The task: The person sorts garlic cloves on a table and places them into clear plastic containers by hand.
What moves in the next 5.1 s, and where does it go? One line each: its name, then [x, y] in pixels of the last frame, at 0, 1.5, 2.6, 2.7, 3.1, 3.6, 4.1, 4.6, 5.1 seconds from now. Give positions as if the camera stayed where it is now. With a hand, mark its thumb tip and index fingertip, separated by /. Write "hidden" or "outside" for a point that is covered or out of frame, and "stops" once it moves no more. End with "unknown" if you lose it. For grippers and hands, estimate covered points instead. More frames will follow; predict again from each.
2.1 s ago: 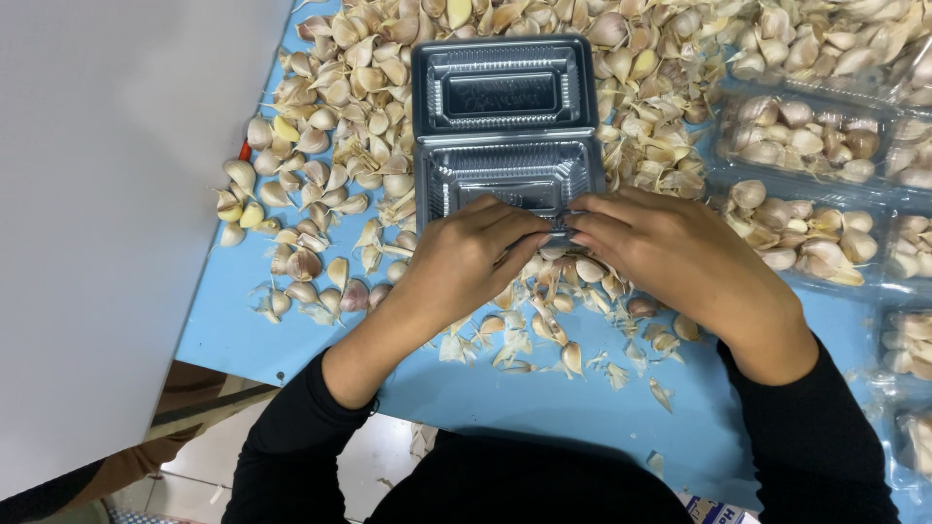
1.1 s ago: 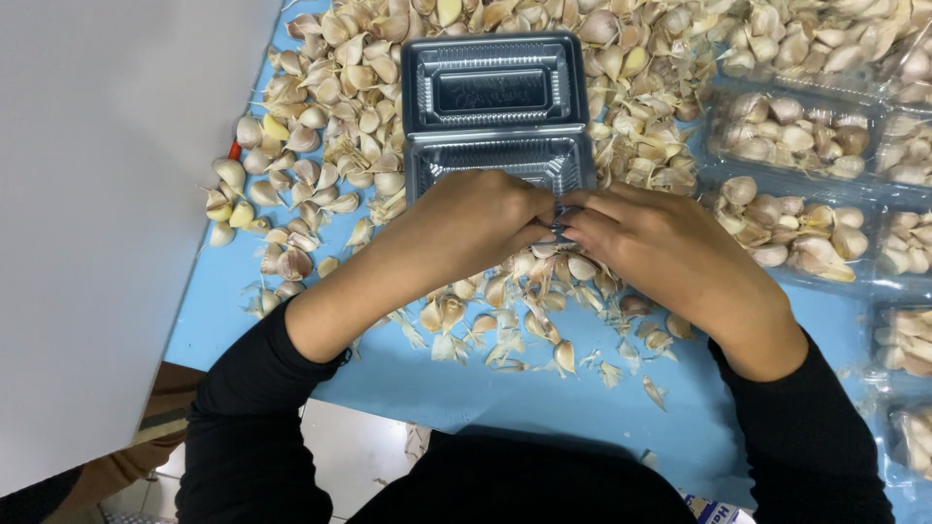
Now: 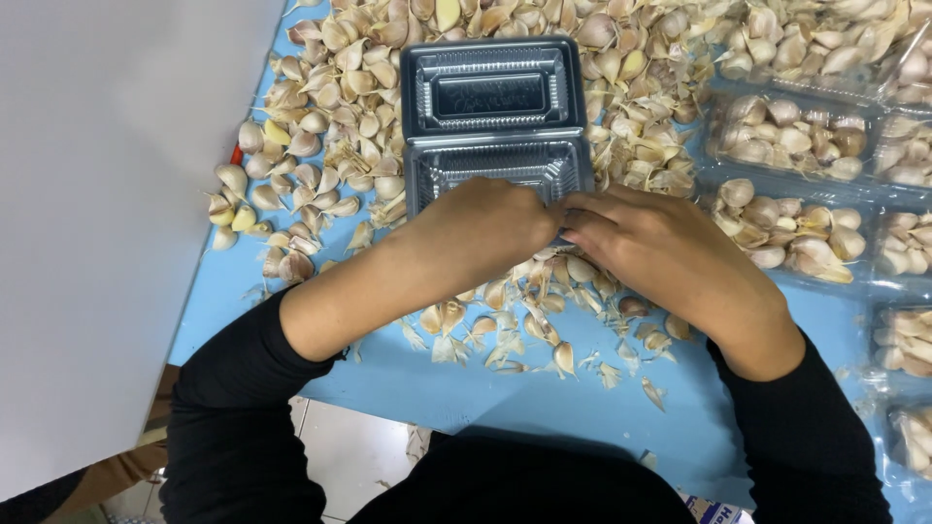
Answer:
single clear plastic clamshell container: [495, 137] [494, 137] [488, 128] [492, 130] [611, 50] [845, 92] [831, 155] [837, 278] [800, 181]
left hand: [505, 225]/[528, 226] [515, 224]/[529, 249] [473, 192]/[508, 174] [473, 182]/[509, 171] [585, 131]/[597, 153] [779, 199]/[845, 190] [709, 205]/[884, 167] [818, 147]/[872, 166] [754, 201]/[764, 69]
right hand: [584, 245]/[565, 228] [588, 239]/[587, 239] [576, 187]/[569, 182] [586, 185]/[574, 180] [735, 157]/[730, 159] outside outside/[924, 249] outside [921, 240]/outside

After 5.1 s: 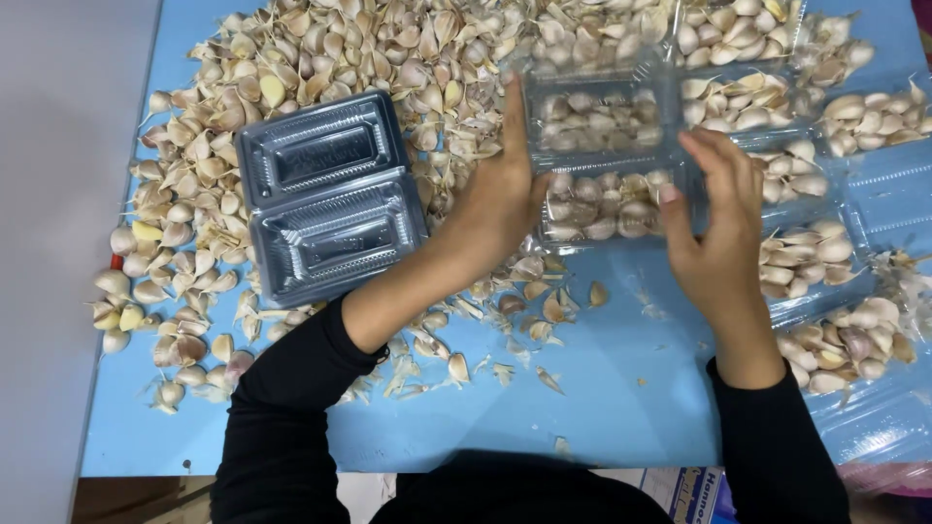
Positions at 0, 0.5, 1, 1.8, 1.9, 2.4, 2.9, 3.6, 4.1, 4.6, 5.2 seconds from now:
stack of open plastic clamshell containers: [331, 195] [331, 195] [331, 195] [317, 193] [301, 193] [222, 207] stops
pale garlic clove: hidden hidden hidden hidden hidden hidden [408, 189] [422, 241] [425, 256] stops
left hand: [550, 186]/[502, 78] [593, 167]/[573, 97] [598, 147]/[588, 103] [438, 228]/[431, 176] [422, 229]/[416, 176] [349, 228]/[339, 179] [368, 228]/[362, 192] [392, 242]/[391, 232] [414, 253]/[421, 245] [416, 252]/[429, 246] [407, 247]/[428, 247]
right hand: [671, 186]/[682, 139] [664, 158]/[666, 115] [624, 125]/[627, 89] [524, 206]/[516, 150] [509, 220]/[491, 170] [419, 209]/[387, 184] [406, 196]/[396, 190] [437, 254]/[429, 224] [435, 245]/[438, 246] [430, 259]/[457, 260] [427, 267]/[462, 271]

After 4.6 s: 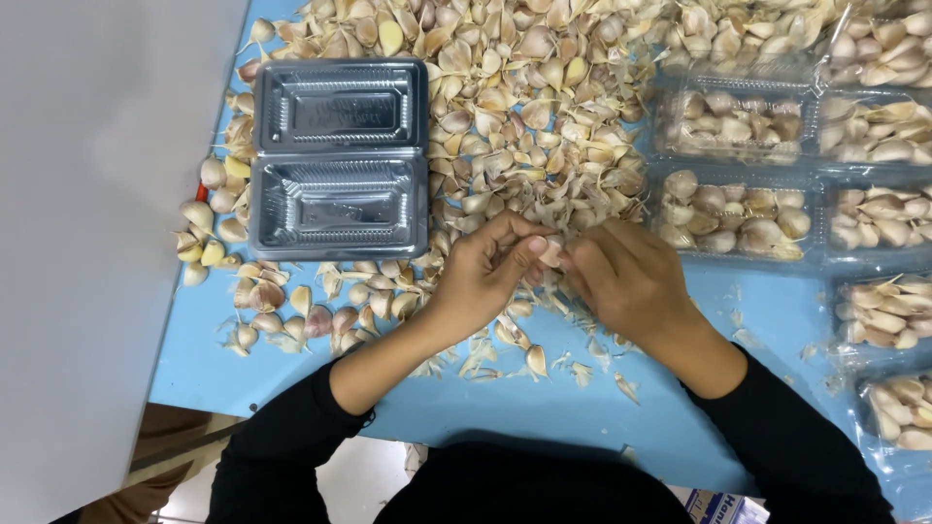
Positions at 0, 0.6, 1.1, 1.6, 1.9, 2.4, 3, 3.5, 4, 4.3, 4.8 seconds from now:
pale garlic clove: [550, 252] [545, 251] [546, 249] [529, 226] [539, 236] [552, 244] [554, 250] [538, 263] [537, 249] [547, 254] [553, 266]
left hand: [539, 241]/[550, 236] [527, 233]/[545, 237] [527, 233]/[548, 238] [518, 221]/[554, 224] [531, 239]/[556, 221] [549, 249]/[561, 210] [548, 252]/[567, 222] [537, 257]/[560, 246] [550, 264]/[538, 220] [560, 269]/[544, 235] [556, 268]/[547, 256]
right hand: [560, 253]/[581, 257] [561, 261]/[586, 269] [591, 224]/[605, 247] [592, 228]/[606, 244] [618, 198]/[614, 199] [569, 243]/[567, 237] [584, 238]/[585, 237] [609, 231]/[603, 226] [595, 226]/[583, 222] [573, 260]/[571, 246] [578, 265]/[581, 270]

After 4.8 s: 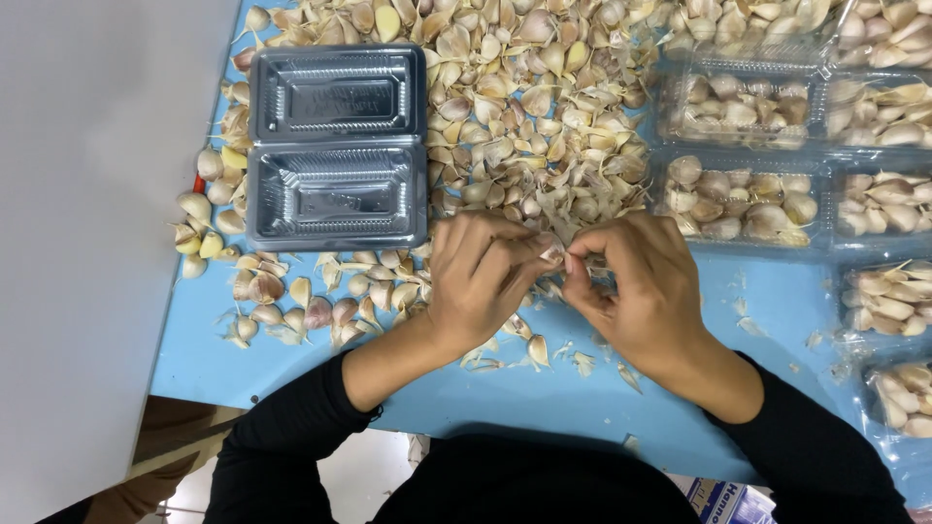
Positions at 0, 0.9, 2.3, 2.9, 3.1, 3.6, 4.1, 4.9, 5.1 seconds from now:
left hand: [554, 256]/[544, 243] [548, 249]/[522, 242] [538, 248]/[535, 243] [543, 244]/[539, 247] [540, 243]/[537, 255] [545, 244]/[535, 253] [546, 247]/[551, 243] [556, 271]/[533, 232] [562, 276]/[540, 232]
right hand: [575, 252]/[578, 257] [575, 245]/[571, 232] [600, 231]/[589, 221] [571, 253]/[565, 253] [572, 253]/[571, 258] [572, 254]/[572, 258] [582, 238]/[582, 234] [571, 251]/[570, 242] [570, 249]/[570, 247]

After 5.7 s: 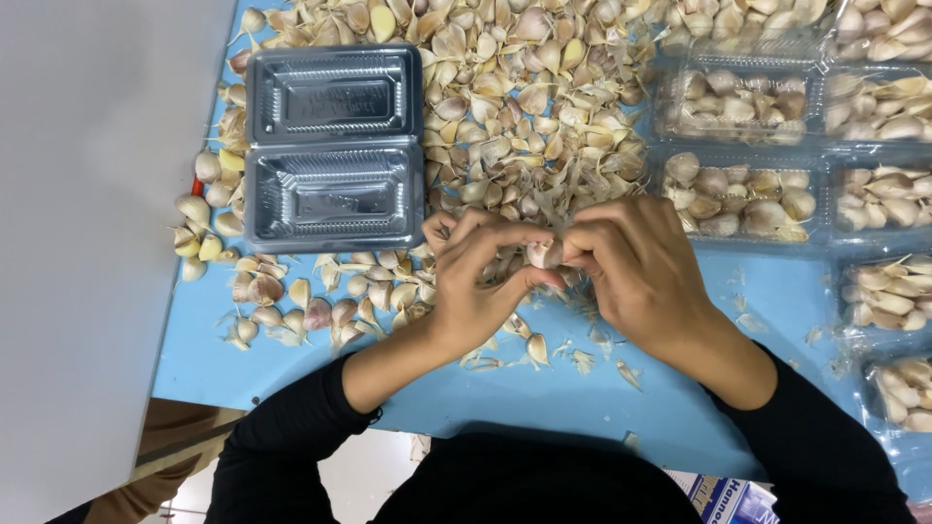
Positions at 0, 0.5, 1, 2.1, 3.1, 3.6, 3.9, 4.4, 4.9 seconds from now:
pale garlic clove: [545, 253] [530, 239] [544, 257] [542, 251] [535, 239] [526, 233] [513, 225] [604, 210] [704, 201]
left hand: [558, 276]/[544, 231] [550, 271]/[528, 220] [566, 279]/[550, 235] [551, 266]/[532, 249] [535, 259]/[515, 229] [524, 249]/[506, 223] [515, 239]/[496, 214] [623, 229]/[611, 195] [707, 262]/[709, 155]
right hand: [571, 247]/[575, 258] [593, 223]/[601, 198] [566, 254]/[567, 243] [572, 242]/[575, 254] [586, 226]/[589, 228] [576, 253]/[572, 209] [568, 261]/[572, 256] [635, 229]/[638, 199] [747, 193]/[744, 186]

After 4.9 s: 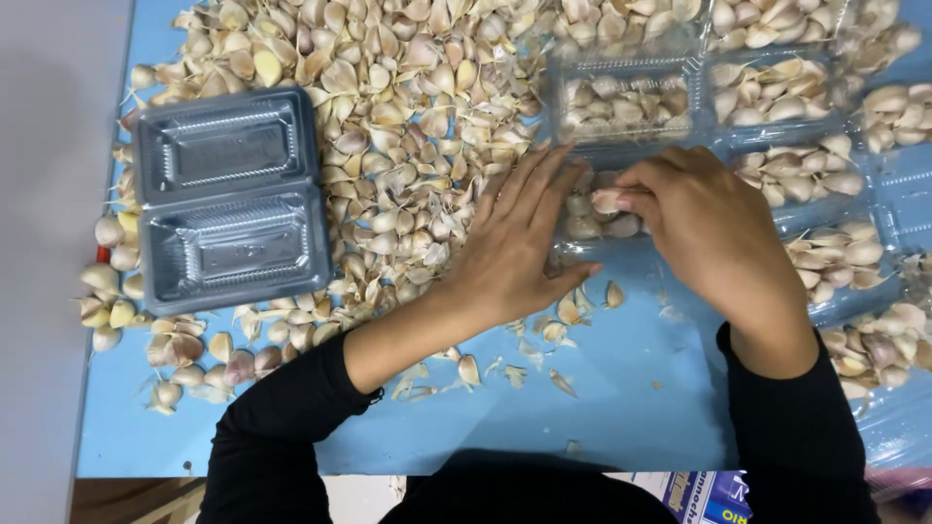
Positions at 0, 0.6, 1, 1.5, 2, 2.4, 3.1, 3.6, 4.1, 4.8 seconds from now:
stack of open plastic clamshell containers: [232, 198] [232, 198] [232, 198] [232, 198] [232, 198] [232, 198] [176, 207] [157, 212] stops
pale garlic clove: [609, 201] [587, 127] [584, 126] stops
left hand: [600, 266]/[580, 163] [590, 240]/[563, 147] [588, 235]/[565, 151] [571, 222]/[559, 152] [414, 249]/[449, 213] [372, 267]/[398, 235] [318, 267]/[329, 214] [268, 244]/[303, 227] [288, 240]/[306, 195] [343, 241]/[359, 195]
right hand: [628, 194]/[628, 187] [605, 125]/[588, 113] [599, 125]/[595, 122] [615, 122]/[587, 115] [503, 260]/[484, 231] [448, 260]/[451, 252] [416, 263]/[410, 244] [349, 332]/[333, 328] [375, 272]/[365, 213] [419, 235]/[389, 201]

